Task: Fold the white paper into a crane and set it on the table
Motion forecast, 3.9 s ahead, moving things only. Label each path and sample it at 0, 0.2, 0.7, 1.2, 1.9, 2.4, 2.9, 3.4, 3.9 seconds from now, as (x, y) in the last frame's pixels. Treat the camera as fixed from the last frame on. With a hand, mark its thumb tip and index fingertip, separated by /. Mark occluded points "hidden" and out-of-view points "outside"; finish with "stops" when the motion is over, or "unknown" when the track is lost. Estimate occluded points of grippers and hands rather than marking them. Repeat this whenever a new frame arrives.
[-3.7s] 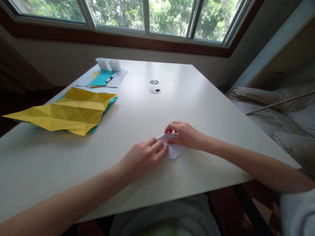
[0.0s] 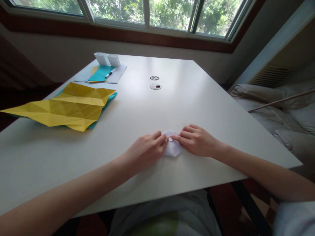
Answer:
folded white origami paper: (172, 144) (172, 144) (172, 144) (171, 144) (171, 144) (170, 141) stops
left hand: (162, 145)/(165, 141) (161, 145)/(165, 141) (154, 145)/(160, 143) (154, 146)/(161, 141) (163, 156)/(169, 151) (166, 154)/(166, 152) (164, 154)/(165, 152) (162, 151)/(160, 155) (162, 143)/(159, 147)
right hand: (179, 142)/(172, 137) (180, 141)/(172, 137) (185, 139)/(181, 138) (186, 138)/(186, 139) (184, 150)/(172, 142) (180, 152)/(173, 150) (177, 155)/(172, 151) (175, 146)/(175, 148) (174, 142)/(177, 144)

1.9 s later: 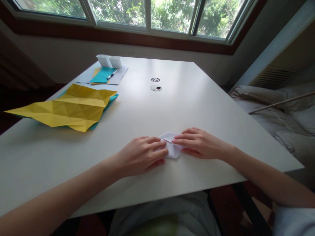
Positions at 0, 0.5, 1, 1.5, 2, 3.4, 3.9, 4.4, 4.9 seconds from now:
folded white origami paper: (171, 145) (170, 142) stops
left hand: (163, 157)/(169, 152) (166, 155)/(166, 152) (164, 154)/(166, 153) (162, 152)/(161, 156) (163, 144)/(160, 148) (162, 142)/(159, 147) (164, 147)/(164, 151) (162, 144)/(164, 148) (167, 142)/(162, 148)
right hand: (184, 151)/(173, 143) (180, 153)/(173, 151) (177, 156)/(172, 151) (175, 147)/(175, 149) (174, 143)/(177, 145) (176, 141)/(178, 142) (177, 147)/(176, 150) (176, 142)/(176, 145) (174, 142)/(178, 146)

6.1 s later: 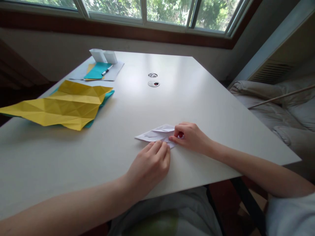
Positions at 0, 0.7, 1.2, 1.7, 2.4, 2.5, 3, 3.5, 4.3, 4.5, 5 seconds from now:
left hand: (164, 154)/(168, 149) (164, 153)/(168, 149) (163, 154)/(167, 150) (163, 157)/(167, 149) (159, 156)/(167, 148) (158, 156)/(167, 148) (155, 156)/(167, 147) (158, 138)/(158, 134) (156, 141)/(153, 133) (152, 142)/(147, 134) (151, 145)/(143, 138)
right hand: (172, 137)/(178, 139) (170, 139)/(177, 139) (177, 138)/(184, 137) (179, 139)/(186, 138) (179, 139)/(180, 138) (180, 140)/(173, 140) (185, 140)/(177, 143) (185, 140)/(176, 143) (170, 139)/(168, 134) (169, 138)/(167, 138) (165, 140)/(167, 137)

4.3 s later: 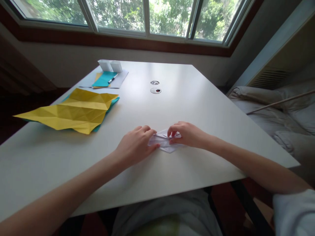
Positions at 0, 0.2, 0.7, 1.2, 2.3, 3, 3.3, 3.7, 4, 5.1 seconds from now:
left hand: (158, 143)/(156, 136) (155, 145)/(150, 137) (154, 147)/(146, 141) (155, 147)/(150, 138) (153, 144)/(158, 142) (158, 150)/(159, 147) (157, 148)/(160, 146) (161, 149)/(160, 148) (162, 148)/(161, 146) (160, 142)/(160, 144)
right hand: (171, 142)/(169, 138) (170, 141)/(168, 141) (166, 142)/(168, 140) (169, 144)/(173, 136) (175, 147)/(168, 140) (176, 145)/(170, 143) (175, 145)/(169, 142) (171, 146)/(167, 144) (171, 144)/(168, 144) (171, 141)/(170, 142)

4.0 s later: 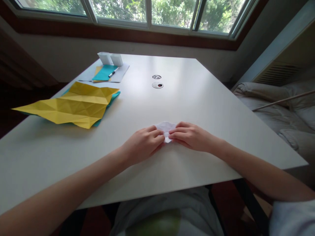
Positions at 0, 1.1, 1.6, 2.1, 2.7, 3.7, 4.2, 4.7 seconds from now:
left hand: (164, 144)/(163, 143) (163, 138)/(163, 140) (160, 139)/(161, 143) (160, 136)/(160, 138) (162, 134)/(159, 137) (161, 135)/(160, 138) stops
right hand: (174, 141)/(170, 140) (174, 137)/(173, 138) (179, 138)/(176, 140) (175, 136)/(177, 137) (173, 134)/(177, 136) (173, 132)/(178, 135) (172, 133)/(177, 135) (172, 134)/(175, 133)

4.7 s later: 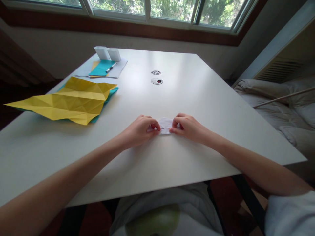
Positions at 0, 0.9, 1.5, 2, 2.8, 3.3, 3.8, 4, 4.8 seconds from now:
folded white origami paper: (165, 127) (163, 126) (166, 128) (167, 127) (166, 125) (166, 129) (164, 132) stops
left hand: (158, 131)/(160, 133) (153, 134)/(165, 135) (153, 135)/(163, 137) (148, 136)/(157, 139) (142, 134)/(148, 137) (156, 137)/(163, 133) (156, 134)/(162, 128) (155, 135)/(164, 128) (158, 137)/(165, 134)
right hand: (171, 131)/(174, 130) (175, 132)/(166, 133) (181, 134)/(174, 138) (189, 134)/(182, 137) (190, 134)/(181, 136) (183, 149)/(172, 146) (178, 141)/(168, 138) (177, 143)/(166, 140) (176, 139)/(166, 132)

